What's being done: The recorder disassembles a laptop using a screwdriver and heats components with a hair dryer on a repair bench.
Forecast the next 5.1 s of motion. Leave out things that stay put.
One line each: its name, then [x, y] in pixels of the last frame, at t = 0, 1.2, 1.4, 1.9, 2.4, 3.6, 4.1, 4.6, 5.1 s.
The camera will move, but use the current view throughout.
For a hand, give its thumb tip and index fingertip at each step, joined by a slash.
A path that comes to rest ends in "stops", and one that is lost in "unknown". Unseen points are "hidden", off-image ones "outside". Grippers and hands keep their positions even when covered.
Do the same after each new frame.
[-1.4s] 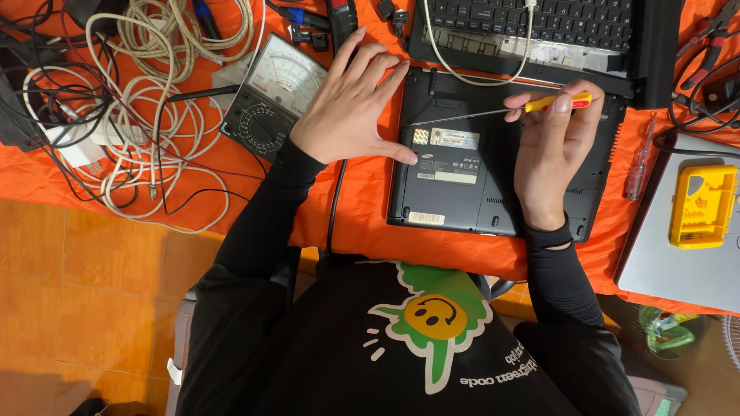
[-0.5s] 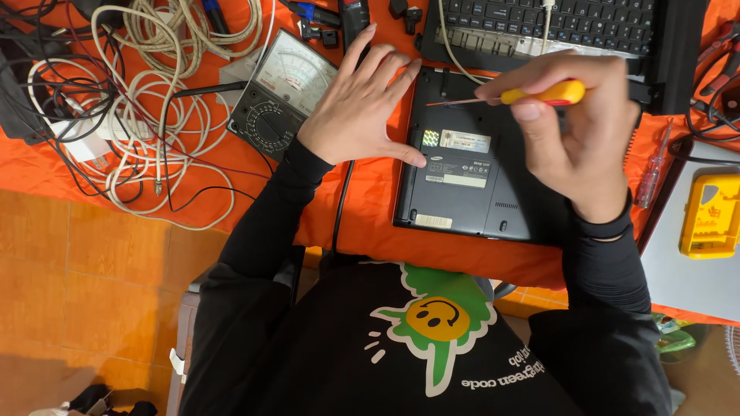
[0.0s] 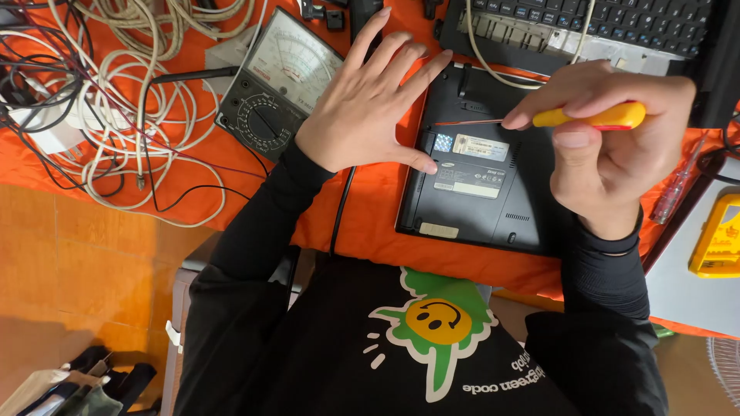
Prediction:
yellow and red handled screwdriver: [539, 119] [464, 168] [485, 152] [503, 156] hidden hidden hidden hidden hidden
left hand: [434, 177]/[444, 52] [437, 176]/[441, 50] [439, 176]/[447, 47] [431, 168]/[461, 49] [429, 161]/[456, 65] [431, 156]/[450, 68] stops
right hand: [562, 130]/[595, 105] [453, 180]/[456, 151] [467, 162]/[462, 136] [495, 164]/[492, 135] [503, 178]/[505, 149] [533, 174]/[532, 144] [541, 170]/[540, 138] [527, 167]/[534, 131] [529, 166]/[536, 136]

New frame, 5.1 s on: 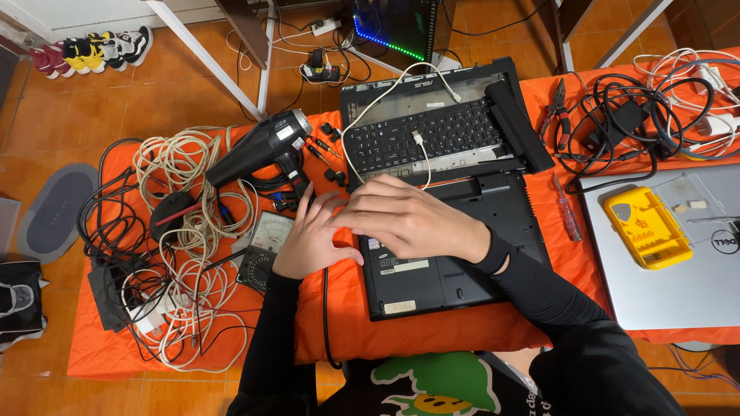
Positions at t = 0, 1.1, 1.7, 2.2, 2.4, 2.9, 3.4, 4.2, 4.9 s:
yellow and red handled screwdriver: hidden [343, 237] [346, 229] [341, 236] [342, 234] [343, 227] [344, 221] [347, 227] [349, 232]
right hand: [359, 234]/[334, 218] [354, 249]/[336, 232] [349, 253]/[335, 239] [351, 247]/[332, 235] [358, 235]/[332, 227] [364, 233]/[331, 229] [354, 240]/[332, 232] [350, 240]/[333, 223] [350, 244]/[334, 227]

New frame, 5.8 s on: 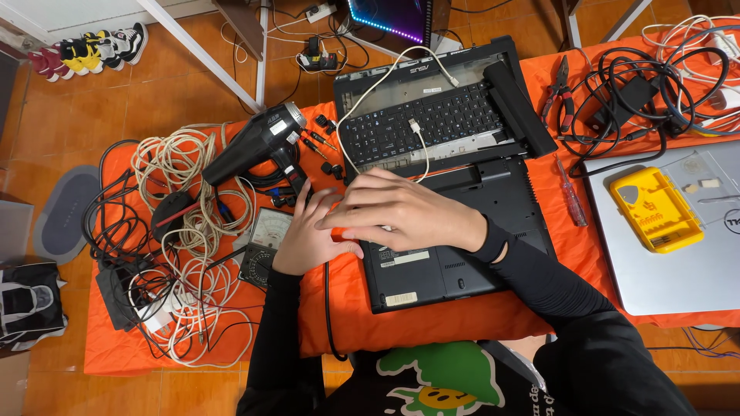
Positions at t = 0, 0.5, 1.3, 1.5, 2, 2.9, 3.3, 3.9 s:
yellow and red handled screwdriver: [343, 230] [345, 228] [347, 225] [344, 229] [347, 230] [346, 219] [345, 218] [348, 211]
right hand: [348, 242]/[325, 225] [349, 240]/[330, 222] [348, 241]/[333, 226] [349, 245]/[325, 222] [352, 247]/[333, 228] [348, 239]/[338, 217] [347, 236]/[340, 218] [349, 229]/[343, 206]

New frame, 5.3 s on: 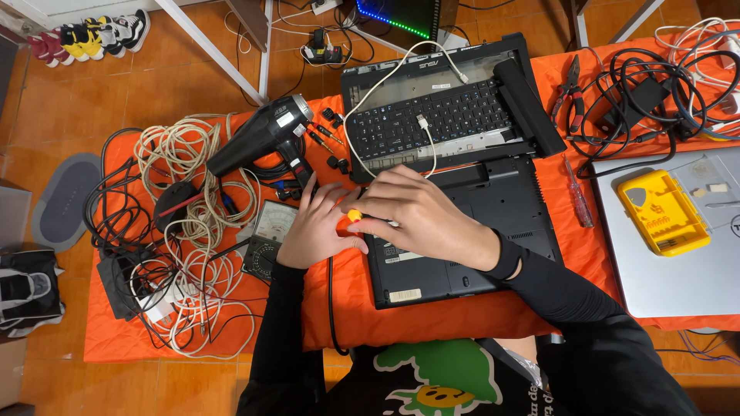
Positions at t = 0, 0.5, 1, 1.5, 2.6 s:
right hand: [356, 233]/[349, 209] [357, 240]/[357, 217] [348, 240]/[346, 219] [349, 241]/[344, 220] [361, 244]/[360, 220]

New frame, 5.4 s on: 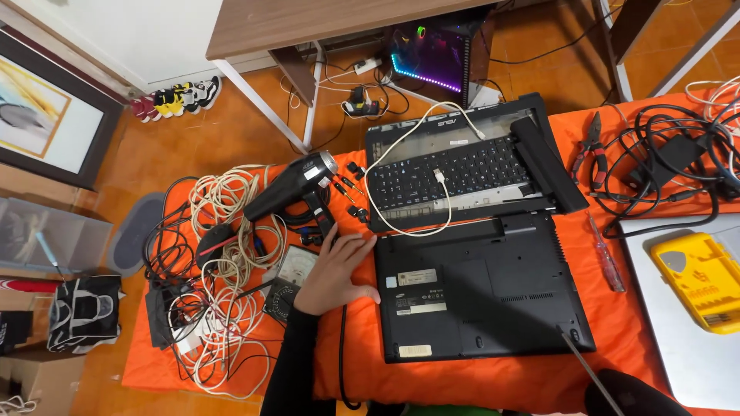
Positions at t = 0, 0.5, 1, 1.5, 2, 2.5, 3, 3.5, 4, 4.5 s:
yellow and red handled screwdriver: hidden hidden hidden outside [719, 318] [639, 291] [620, 285] [613, 288] [604, 278] [604, 278]
left hand: [382, 305]/[373, 238] [384, 303]/[374, 237] [385, 305]/[373, 240] [387, 301]/[376, 234] [388, 303]/[377, 235] [389, 303]/[378, 235] [389, 301]/[377, 233] [388, 300]/[374, 234] [402, 320]/[375, 280] [438, 335]/[384, 283]

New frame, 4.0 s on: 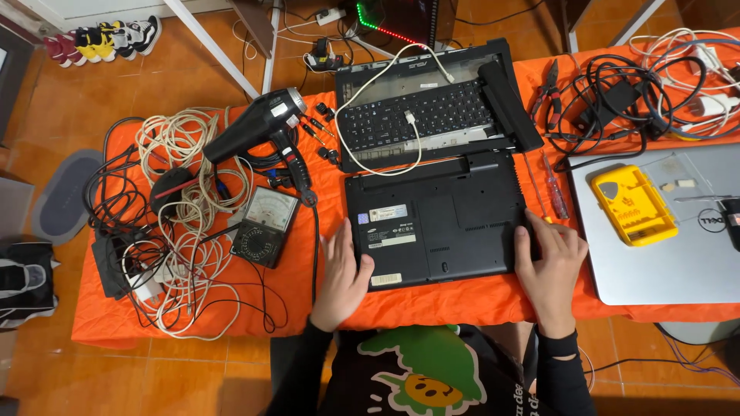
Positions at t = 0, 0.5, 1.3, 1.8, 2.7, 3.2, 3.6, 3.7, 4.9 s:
black Samsung laptop: [437, 221] [437, 221] [437, 221] [437, 221] [437, 221] [427, 219] [432, 238] [436, 229] [436, 229]
long black laptop battery: [510, 106] [510, 106] [510, 106] [510, 106] [510, 106] [510, 106] [510, 106] [510, 106] [479, 76]
left hand: [370, 255]/[345, 221] [404, 265]/[354, 221] [377, 263]/[348, 228] [371, 271]/[344, 228] [373, 271]/[353, 229] [389, 270]/[347, 226] [390, 284]/[348, 239] [377, 260]/[339, 223] [351, 164]/[332, 135]
right hand: [519, 231]/[527, 214] [516, 235]/[523, 215] [525, 215]/[530, 202] [529, 215]/[534, 223] [532, 216]/[535, 218] [517, 219]/[523, 215] [522, 224]/[532, 212] [522, 200]/[537, 183] [490, 117]/[515, 80]

